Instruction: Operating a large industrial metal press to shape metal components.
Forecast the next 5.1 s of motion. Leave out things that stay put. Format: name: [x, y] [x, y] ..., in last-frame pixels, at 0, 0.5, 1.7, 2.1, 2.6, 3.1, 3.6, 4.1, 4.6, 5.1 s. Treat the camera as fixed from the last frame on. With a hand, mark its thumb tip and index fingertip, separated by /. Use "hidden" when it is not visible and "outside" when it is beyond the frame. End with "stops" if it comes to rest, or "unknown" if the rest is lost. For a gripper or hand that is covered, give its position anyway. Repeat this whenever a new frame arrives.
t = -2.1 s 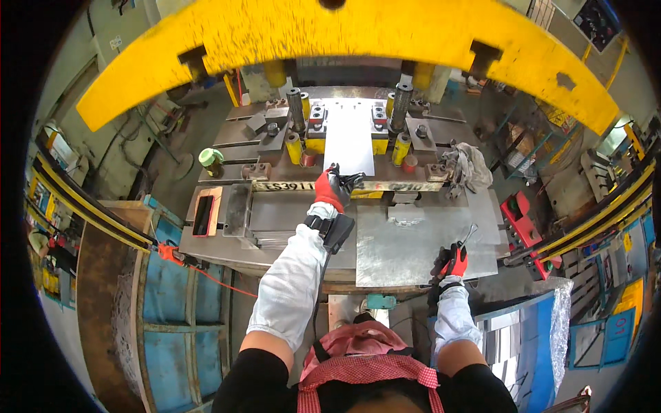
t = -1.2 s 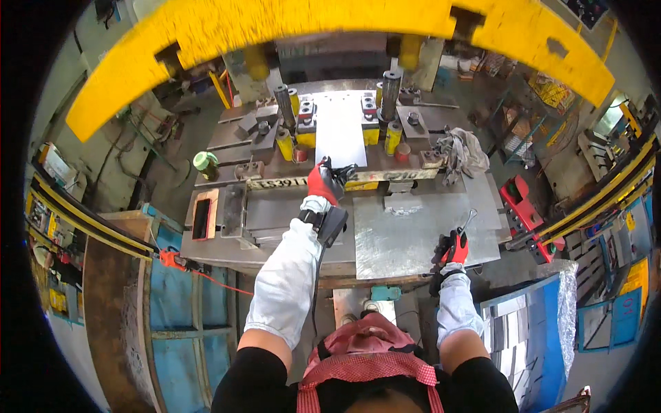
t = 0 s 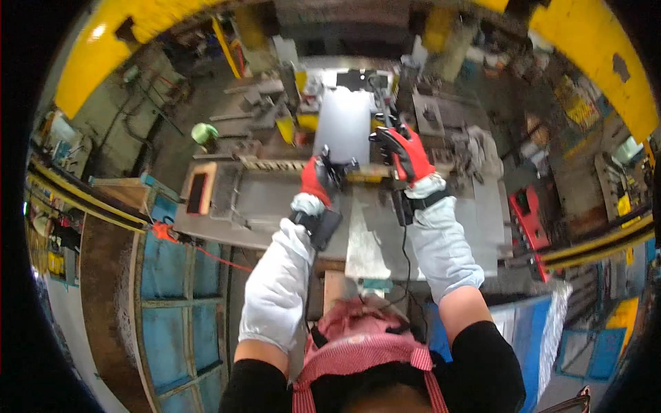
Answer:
metal magnetic pickup tool: [387, 112] [419, 219] [453, 232] [453, 233] [453, 233] [453, 232] [452, 231] [455, 233] [370, 102] [433, 208]
rectangular metal sheet: [344, 122] [347, 112] [345, 99] stops
small stamped metal plate: [354, 80] [403, 200] [403, 200] [403, 200] [403, 200] [403, 200] [403, 200] [403, 200] hidden hidden
small stamped metal plate: hidden hidden hidden hidden hidden hidden hidden hidden [348, 85] [410, 178]
left hand: [321, 148]/[332, 143] [329, 138]/[340, 135] [282, 261]/[279, 239] [282, 258]/[279, 238] [282, 258]/[279, 238] [283, 259]/[277, 242] [279, 257]/[277, 241] [282, 257]/[278, 241] [288, 256]/[278, 241] [331, 149]/[340, 144]
right hand: [383, 134]/[379, 129] [421, 235]/[416, 227] [444, 242]/[442, 242] [444, 240]/[442, 247] [444, 240]/[441, 242] [445, 240]/[440, 241] [444, 241]/[441, 242] [441, 246]/[445, 238] [373, 109]/[373, 115] [433, 237]/[430, 220]

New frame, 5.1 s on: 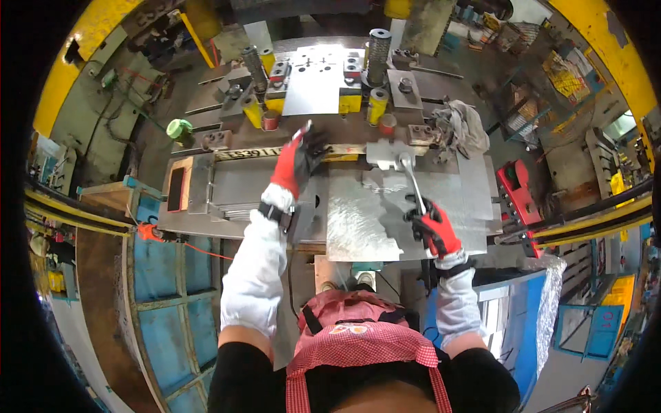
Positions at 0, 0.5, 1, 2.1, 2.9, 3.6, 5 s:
metal magnetic pickup tool: [414, 186] [417, 198] [334, 205] [391, 128] [453, 219] [453, 218] [441, 196]
rectangular metal sheet: [314, 83] [280, 108] [301, 211] [301, 92] [316, 92] [315, 91] [310, 98]
small stamped metal plate: [387, 155] [384, 179] stops
left hand: [303, 129]/[313, 124] [268, 140]/[265, 135] [269, 168]/[275, 165] [286, 138]/[306, 133] [304, 128]/[317, 128] [303, 129]/[314, 128] [304, 137]/[318, 129]
right hand: [415, 217]/[411, 199] [418, 224]/[414, 212] [364, 239]/[360, 195] [378, 148]/[385, 132] [442, 224]/[440, 225] [442, 223]/[441, 222] [425, 212]/[433, 200]

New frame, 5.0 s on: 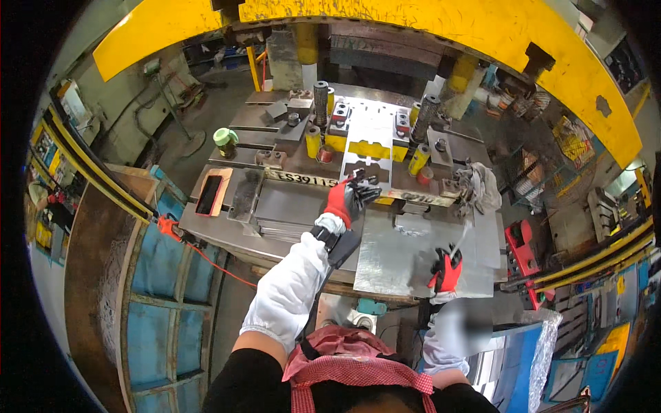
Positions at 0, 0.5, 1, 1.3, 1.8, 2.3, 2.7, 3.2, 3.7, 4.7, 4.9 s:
metal magnetic pickup tool: [460, 242] [383, 154] [431, 242] [431, 235] [359, 197] [372, 247] [408, 203] [396, 190] [454, 253] [454, 259] [455, 258]
rectangular metal sheet: [370, 142] [348, 181] [111, 264] [102, 262] hidden hidden hidden hidden hidden hidden hidden
rectangular metal sheet: [293, 202] [293, 202] [293, 202] [293, 202] [293, 202] [310, 223] [380, 144] [368, 138] stops
small stamped metal plate: hidden [360, 134] [410, 222] stops
left hand: [353, 175]/[365, 170] [332, 237]/[334, 221] [138, 302]/[145, 295] [139, 276]/[144, 268] [309, 271]/[319, 265] [303, 247]/[306, 250] [352, 151]/[353, 154] [349, 170]/[359, 169] [352, 165]/[361, 168] stops
right hand: [445, 254]/[452, 245] [391, 177]/[384, 173] [437, 261]/[431, 253] [435, 254]/[428, 246] [370, 209]/[369, 210] [393, 273]/[381, 259] [412, 230]/[406, 222] [406, 213]/[401, 213] [439, 260]/[443, 254] [445, 263]/[446, 262] [445, 263]/[444, 262]

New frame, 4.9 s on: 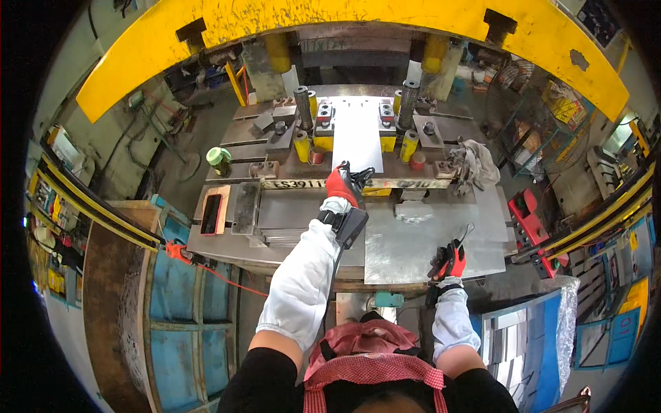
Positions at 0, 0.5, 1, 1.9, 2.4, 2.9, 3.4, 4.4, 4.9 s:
metal magnetic pickup tool: [463, 239] [461, 237] [463, 239] [381, 126] [438, 200] [437, 229] [448, 234] [456, 234] [455, 235]
rectangular metal sheet: [357, 133] [358, 133] [359, 134] [354, 137] [357, 140] [362, 127] [349, 121] [355, 121] [355, 121]
small stamped metal plate: hidden hidden hidden [358, 107] [417, 172] [415, 207] stops
left hand: [342, 160]/[354, 161] [358, 168]/[356, 164] [343, 159]/[355, 160] [340, 162]/[349, 163] [339, 166]/[349, 166] [345, 152]/[351, 154] [338, 147]/[343, 143] [293, 274]/[288, 256] [292, 272]/[287, 254]
right hand: [453, 244]/[453, 243] [452, 246]/[453, 242] [454, 247]/[456, 242] [388, 140]/[385, 143] [442, 221]/[434, 214] [432, 244]/[426, 240] [444, 247]/[440, 244] [448, 245]/[445, 245] [448, 245]/[446, 245]

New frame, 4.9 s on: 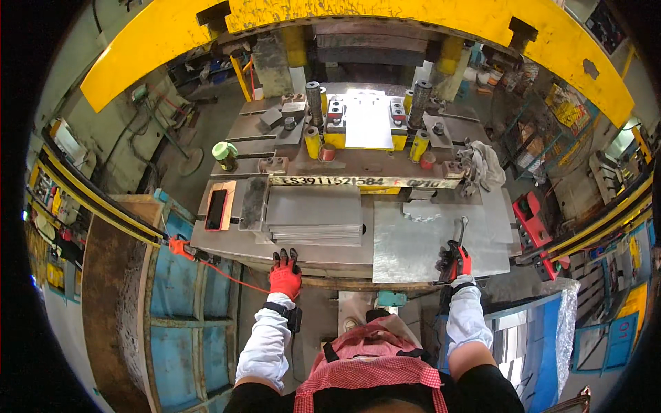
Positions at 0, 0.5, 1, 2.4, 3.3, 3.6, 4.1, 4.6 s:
metal magnetic pickup tool: [462, 234] [461, 234] [461, 235] [383, 117] [438, 223] [424, 217] [409, 210] [389, 130]
rectangular metal sheet: [368, 118] [368, 118] [368, 118] [368, 118] [342, 134] [330, 215] [381, 205] [369, 128]
small stamped metal plate: hidden hidden hidden [360, 105] [418, 210] stops
left hand: [297, 269]/[293, 251] [297, 269]/[292, 256] [297, 270]/[292, 258] [340, 244]/[330, 231] [312, 168]/[311, 165] [297, 182]/[294, 179] [325, 161]/[340, 158] [347, 168]/[368, 167]
right hand: [454, 244]/[452, 244] [454, 244]/[452, 244] [453, 245]/[452, 246] [392, 132]/[387, 133] [443, 242]/[437, 236] [436, 250]/[430, 227] [423, 243]/[413, 213] [394, 138]/[387, 141]

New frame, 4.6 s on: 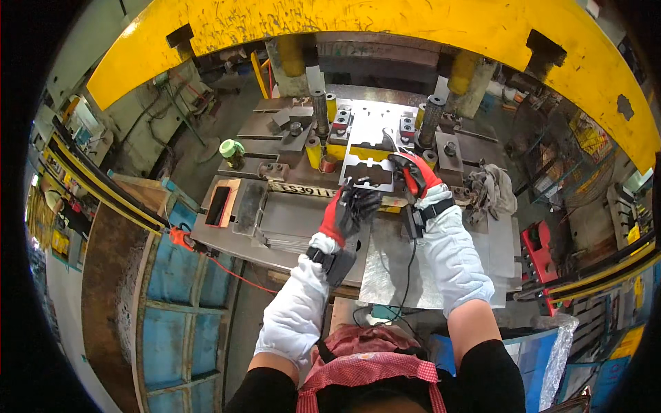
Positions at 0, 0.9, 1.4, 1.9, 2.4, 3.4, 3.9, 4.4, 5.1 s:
metal magnetic pickup tool: [395, 148] [472, 266] [473, 266] [473, 267] [472, 267] [461, 235] [393, 172] [439, 249] [370, 211]
rectangular metal sheet: [371, 145] [371, 145] [373, 144] [373, 144] [373, 146] [373, 149] [337, 202] [122, 270] hidden
small stamped metal plate: hidden hidden hidden hidden hidden hidden [368, 147] [418, 230] hidden
left hand: [346, 184]/[368, 184] [353, 178]/[367, 178] [354, 173]/[369, 176] [354, 175]/[367, 177] [358, 177]/[369, 177] [356, 188]/[367, 186] [312, 254]/[316, 246] [152, 284]/[159, 279] [327, 279]/[338, 274]
right hand: [398, 156]/[391, 159] [461, 272]/[459, 272] [461, 271]/[462, 270] [463, 271]/[461, 271] [461, 273]/[465, 268] [448, 254]/[455, 240] [406, 198]/[397, 194] [446, 269]/[440, 265] [384, 223]/[386, 226]

